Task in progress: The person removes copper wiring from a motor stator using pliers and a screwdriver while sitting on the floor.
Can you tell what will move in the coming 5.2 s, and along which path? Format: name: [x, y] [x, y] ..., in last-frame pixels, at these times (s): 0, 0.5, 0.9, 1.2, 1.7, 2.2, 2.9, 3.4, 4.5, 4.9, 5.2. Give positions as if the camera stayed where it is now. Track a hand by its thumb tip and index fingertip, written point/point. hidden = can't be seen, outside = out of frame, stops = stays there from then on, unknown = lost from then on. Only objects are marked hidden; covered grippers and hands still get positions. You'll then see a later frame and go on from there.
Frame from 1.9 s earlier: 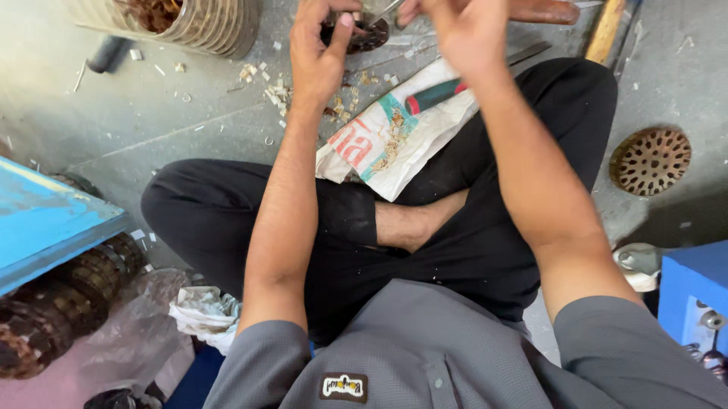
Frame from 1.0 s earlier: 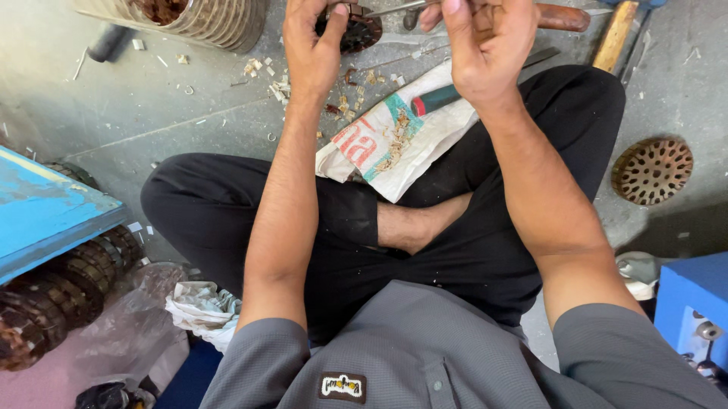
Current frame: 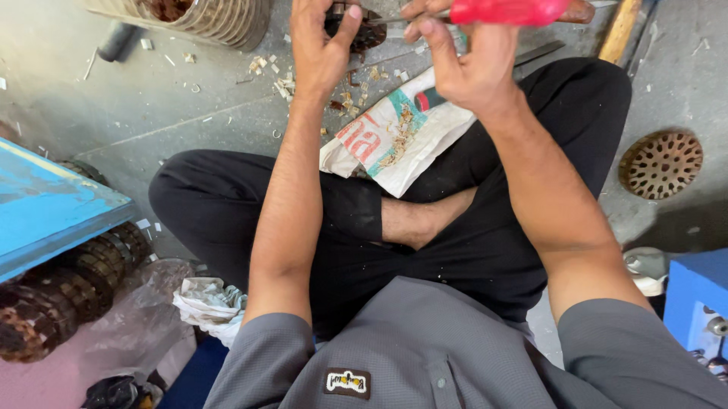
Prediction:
red-handled screwdriver: [455, 14] [451, 32] [447, 48] outside [492, 3] [480, 17] outside [371, 132] outside outside outside
left hand: [356, 11]/[346, 6] outside outside [341, 1]/outside [349, 1]/[349, 2] [358, 6]/[348, 9] [352, 10]/[343, 18] outside outside/[342, 1] [351, 2]/[343, 9] [350, 2]/[342, 9]

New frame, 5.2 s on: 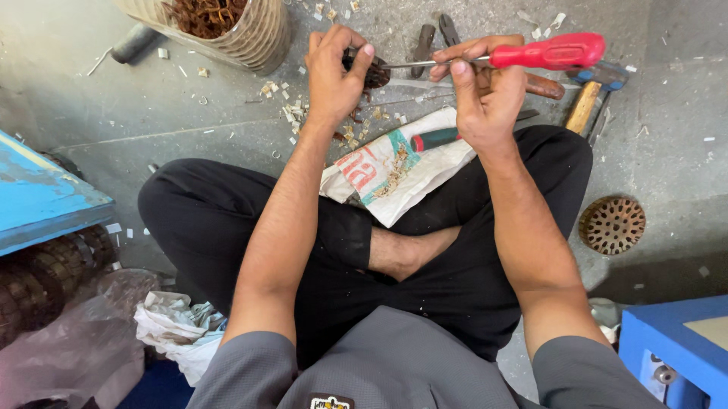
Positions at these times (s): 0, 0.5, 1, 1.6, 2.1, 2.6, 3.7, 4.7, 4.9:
red-handled screwdriver: [489, 58] [492, 35] [462, 38] [496, 52] [488, 52] [439, 42] [465, 64] [479, 29] [454, 42]
left hand: [371, 48]/[363, 52] [363, 42]/[355, 46] [370, 48]/[360, 50] [347, 35]/[350, 39] [366, 42]/[361, 43] [377, 49]/[370, 48] [356, 37]/[347, 37] [363, 40]/[360, 40] [369, 46]/[365, 45]
right hand: [457, 60]/[474, 50] [461, 41]/[474, 32] [434, 46]/[440, 40] [467, 52]/[484, 43] [458, 53]/[473, 44] [446, 34]/[445, 32] [436, 64]/[450, 55] [456, 32]/[462, 23] [425, 49]/[431, 41]

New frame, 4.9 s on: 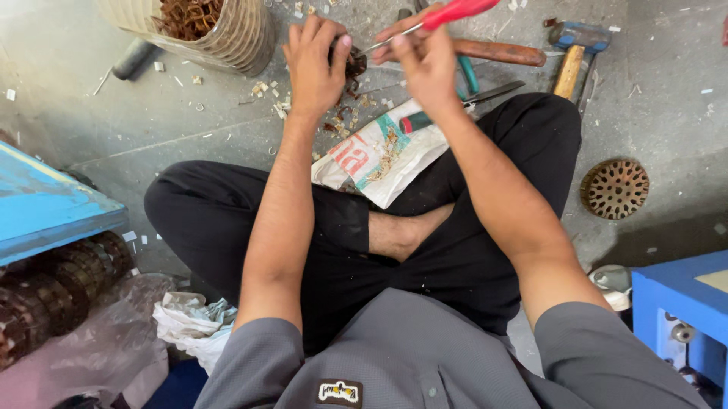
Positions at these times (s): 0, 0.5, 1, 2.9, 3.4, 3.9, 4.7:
red-handled screwdriver: [425, 24] [371, 127] [459, 23] [431, 66] [407, 40] [447, 22] [391, 91]
left hand: [347, 38]/[343, 38] [330, 27]/[331, 29] [343, 43]/[339, 38] [352, 44]/[345, 43] stops
right hand: [399, 34]/[404, 26] [363, 109]/[364, 104] [435, 27]/[444, 14] [408, 57]/[408, 55] [386, 51]/[382, 50] [420, 32]/[434, 10] [378, 84]/[376, 77]

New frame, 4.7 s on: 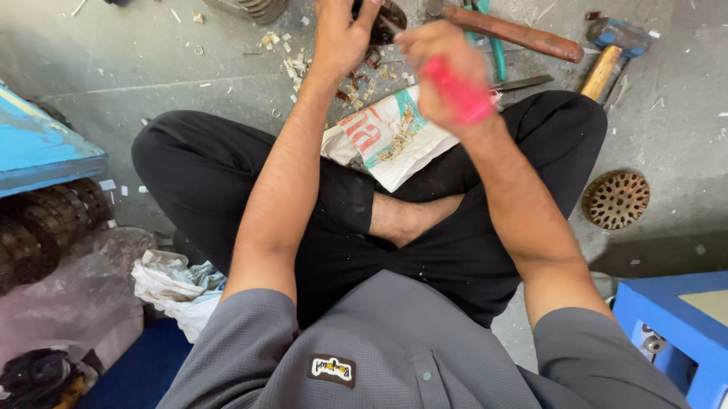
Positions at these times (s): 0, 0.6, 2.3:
red-handled screwdriver: [435, 68] [479, 10] hidden
right hand: [420, 57]/[421, 49] [447, 14]/[450, 6] unknown

